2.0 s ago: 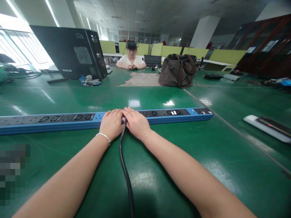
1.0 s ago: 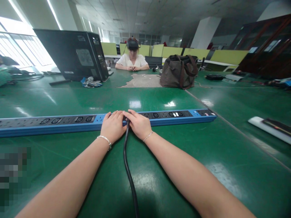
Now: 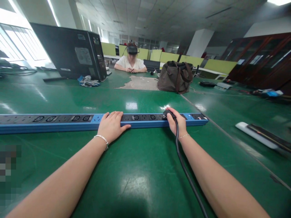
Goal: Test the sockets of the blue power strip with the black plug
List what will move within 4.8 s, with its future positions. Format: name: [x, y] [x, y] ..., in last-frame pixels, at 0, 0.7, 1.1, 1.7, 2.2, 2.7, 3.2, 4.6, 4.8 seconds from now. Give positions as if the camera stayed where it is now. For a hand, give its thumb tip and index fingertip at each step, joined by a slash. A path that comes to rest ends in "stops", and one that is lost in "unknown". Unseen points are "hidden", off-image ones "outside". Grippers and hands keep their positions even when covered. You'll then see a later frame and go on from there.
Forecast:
black plug with power cord: [167, 113] [162, 116] [162, 116] [163, 116] [162, 115] [162, 115] [165, 114] [185, 113] [186, 115]
right hand: [168, 114]/[167, 109] [162, 117]/[160, 110] [161, 117]/[158, 111] [161, 116]/[160, 110] [161, 116]/[159, 111] [160, 115]/[160, 111] [166, 111]/[163, 110] [184, 113]/[181, 111] [183, 115]/[182, 111]

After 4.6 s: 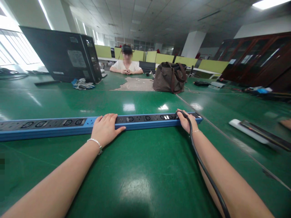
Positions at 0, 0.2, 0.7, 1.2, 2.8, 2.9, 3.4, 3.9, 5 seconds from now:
black plug with power cord: [180, 113] [180, 115] [180, 115] [180, 114] hidden [186, 113] stops

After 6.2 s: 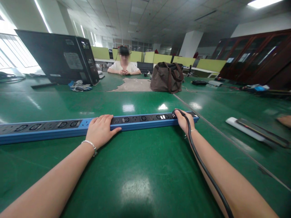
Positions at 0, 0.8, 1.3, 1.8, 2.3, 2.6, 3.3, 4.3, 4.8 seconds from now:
black plug with power cord: [176, 113] [176, 114] [176, 115] [176, 114] [187, 111] [168, 111] [154, 114] stops
right hand: [176, 111]/[174, 112] [173, 115]/[173, 111] [174, 115]/[174, 111] [174, 114]/[173, 112] [192, 109]/[186, 108] [170, 109]/[167, 109] [152, 113]/[152, 111] [151, 117]/[152, 112] [151, 116]/[151, 113]

